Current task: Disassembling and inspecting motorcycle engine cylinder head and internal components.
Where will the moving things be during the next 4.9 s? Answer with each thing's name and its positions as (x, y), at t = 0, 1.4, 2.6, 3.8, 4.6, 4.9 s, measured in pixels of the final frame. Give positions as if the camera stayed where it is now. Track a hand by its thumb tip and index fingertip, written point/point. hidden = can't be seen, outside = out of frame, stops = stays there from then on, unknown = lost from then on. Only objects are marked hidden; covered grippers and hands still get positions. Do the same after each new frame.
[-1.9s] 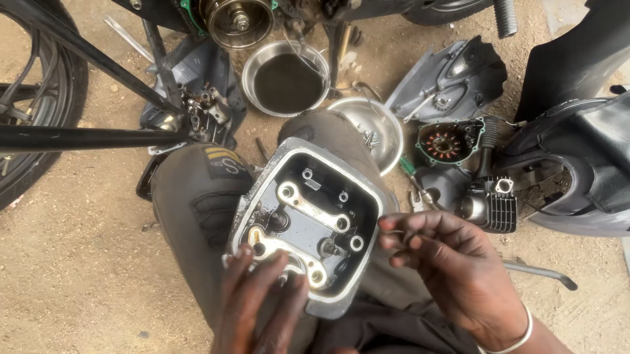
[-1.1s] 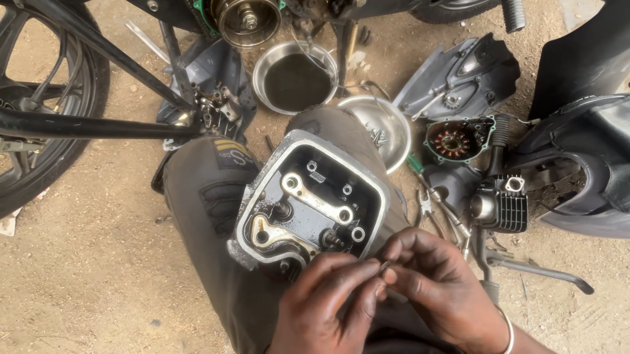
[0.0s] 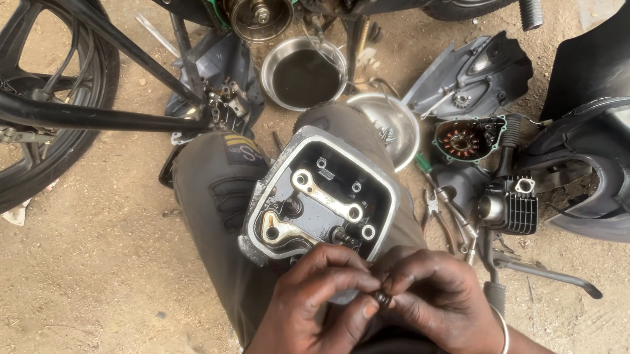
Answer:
metal engine cylinder head: (321, 206) (328, 204) (334, 201) (321, 207) (307, 206) (308, 205)
small black valve stem seal: (382, 298) (427, 257) (414, 255) (353, 237) (348, 239) (347, 236)
left hand: (373, 305)/(373, 288) (349, 254)/(339, 237) (354, 247)/(346, 233) (280, 244)/(253, 223) (292, 247)/(253, 216) (292, 245)/(254, 213)
right hand: (393, 302)/(393, 294) (430, 264)/(439, 256) (430, 260)/(418, 248) (361, 257)/(359, 234) (358, 252)/(356, 235) (361, 243)/(357, 231)

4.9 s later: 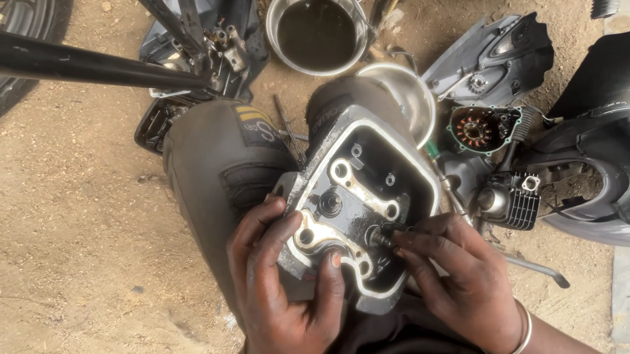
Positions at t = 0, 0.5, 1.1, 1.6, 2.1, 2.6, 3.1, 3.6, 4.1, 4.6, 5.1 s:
metal engine cylinder head: (357, 207) (357, 206) (358, 206) (359, 204) (365, 209) (366, 212) (367, 214) (369, 217) (375, 220) (381, 224) (383, 222)
left hand: (333, 255)/(293, 216) (330, 254)/(294, 215) (330, 254)/(294, 215) (332, 252)/(299, 213) (337, 257)/(301, 218) (338, 255)/(303, 220) (342, 256)/(304, 221) (341, 258)/(302, 222) (350, 262)/(313, 227) (362, 265)/(318, 230) (369, 266)/(322, 228)
right hand: (402, 250)/(403, 238) (403, 252)/(400, 239) (402, 248)/(400, 237) (398, 248)/(394, 235) (391, 258)/(400, 238) (393, 258)/(403, 240) (393, 257)/(402, 240) (389, 273)/(398, 225) (400, 265)/(403, 246) (404, 267)/(406, 250) (407, 268)/(414, 251)

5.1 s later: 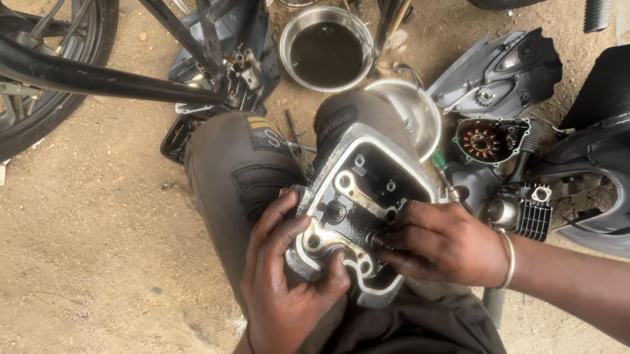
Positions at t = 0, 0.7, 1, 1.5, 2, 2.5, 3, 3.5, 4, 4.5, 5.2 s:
metal engine cylinder head: (360, 214) (365, 214) (356, 223) (269, 260) (278, 267) (360, 218) (334, 227) (330, 223) (339, 216) (340, 207) (343, 183)
left hand: (342, 251)/(299, 215) (337, 251)/(295, 216) (320, 259)/(279, 227) (177, 280)/(192, 258) (187, 291)/(193, 266) (302, 231)/(272, 199) (286, 257)/(273, 207) (294, 257)/(277, 204) (305, 242)/(285, 191) (335, 269)/(247, 175) (368, 185)/(346, 116)
right hand: (387, 261)/(393, 244) (449, 229)/(453, 222) (448, 166)/(446, 163) (419, 147)/(417, 149) (433, 149)/(430, 145) (476, 165)/(473, 153) (330, 240)/(317, 210) (321, 224)/(318, 206) (328, 212)/(321, 197) (370, 202)/(379, 196) (409, 185)/(396, 162)

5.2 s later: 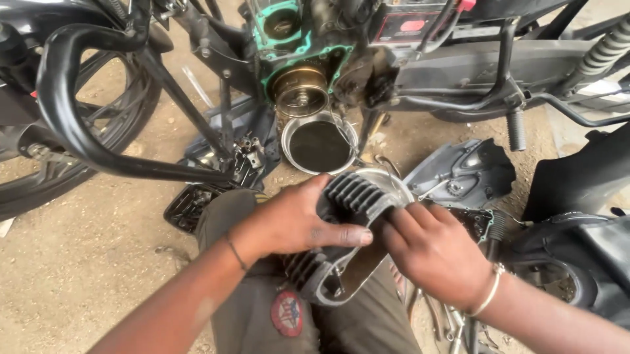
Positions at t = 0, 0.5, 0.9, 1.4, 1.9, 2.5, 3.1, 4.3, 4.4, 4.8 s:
metal engine cylinder head: (343, 239) (333, 242) (316, 242) (309, 243) (311, 243) (310, 244) (316, 258) (325, 260) (328, 258) (323, 256)
left hand: (363, 240)/(348, 184) (346, 213)/(342, 185) (343, 196)/(329, 184) (339, 197)/(311, 190) (344, 198)/(313, 191) (321, 174)/(324, 182) (322, 197)/(337, 192) (329, 192)/(328, 205) (329, 191)/(338, 202) (331, 189)/(343, 196)
right hand: (399, 246)/(388, 225) (392, 231)/(376, 217) (364, 228)/(352, 212) (366, 225)/(359, 215) (372, 228)/(368, 216) (342, 230)/(321, 205) (346, 243)/(332, 222) (346, 240)/(338, 223) (348, 240)/(342, 225) (359, 247)/(338, 233)

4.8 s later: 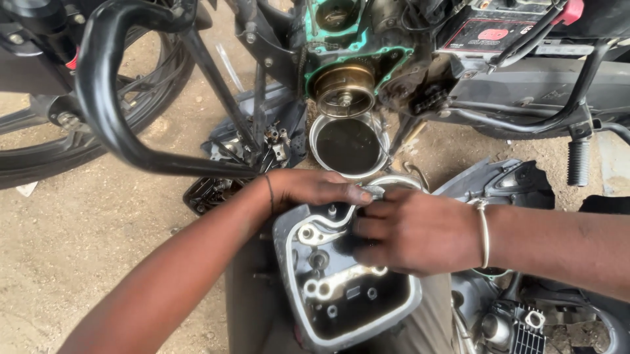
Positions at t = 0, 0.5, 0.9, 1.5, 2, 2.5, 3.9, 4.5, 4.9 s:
metal engine cylinder head: (346, 267) (351, 263) (328, 231) (327, 216) (334, 211) (322, 202) (337, 214) (351, 216) (346, 213)
left hand: (365, 197)/(373, 203) (281, 169)/(292, 166) (294, 260)/(276, 179) (310, 229)/(319, 149) (326, 231)/(344, 150) (319, 228)/(286, 150) (339, 261)/(313, 154) (321, 246)/(304, 143) (316, 244)/(295, 148)
right hand: (387, 265)/(367, 247) (385, 266)/(383, 244) (390, 251)/(365, 237) (375, 247)/(353, 228) (370, 244)/(349, 224) (379, 236)/(354, 217) (385, 242)/(368, 231) (390, 256)/(410, 254) (458, 236)/(440, 221)

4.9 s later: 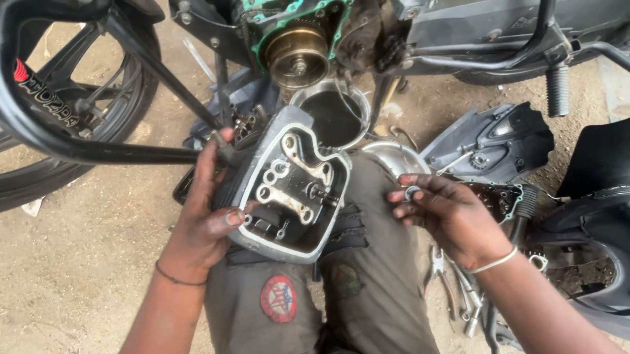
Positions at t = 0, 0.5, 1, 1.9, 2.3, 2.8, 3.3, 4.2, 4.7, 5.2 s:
metal engine cylinder head: (285, 185) (281, 181) (238, 202) (253, 211) (270, 218) (268, 222) (269, 230) (288, 216) (287, 215) (275, 216)
steel pliers: (438, 268) (438, 268) hidden hidden (436, 271) (447, 277) (618, 255) (463, 105) (397, 207) (368, 211)
left hand: (247, 218)/(230, 130) (238, 215)/(221, 129) (160, 212)/(145, 128) (229, 296)/(202, 209) (237, 275)/(195, 178) (238, 278)/(196, 185) (236, 274)/(189, 184) (260, 262)/(218, 181) (267, 256)/(225, 171) (265, 264)/(224, 167)
right hand: (420, 192)/(403, 182) (413, 200)/(404, 186) (398, 200)/(401, 195) (418, 275)/(423, 276) (423, 282)/(442, 285) (435, 285)/(448, 288) (572, 278)/(574, 236) (449, 137)/(466, 119) (433, 238)/(416, 202) (410, 229)/(388, 197)

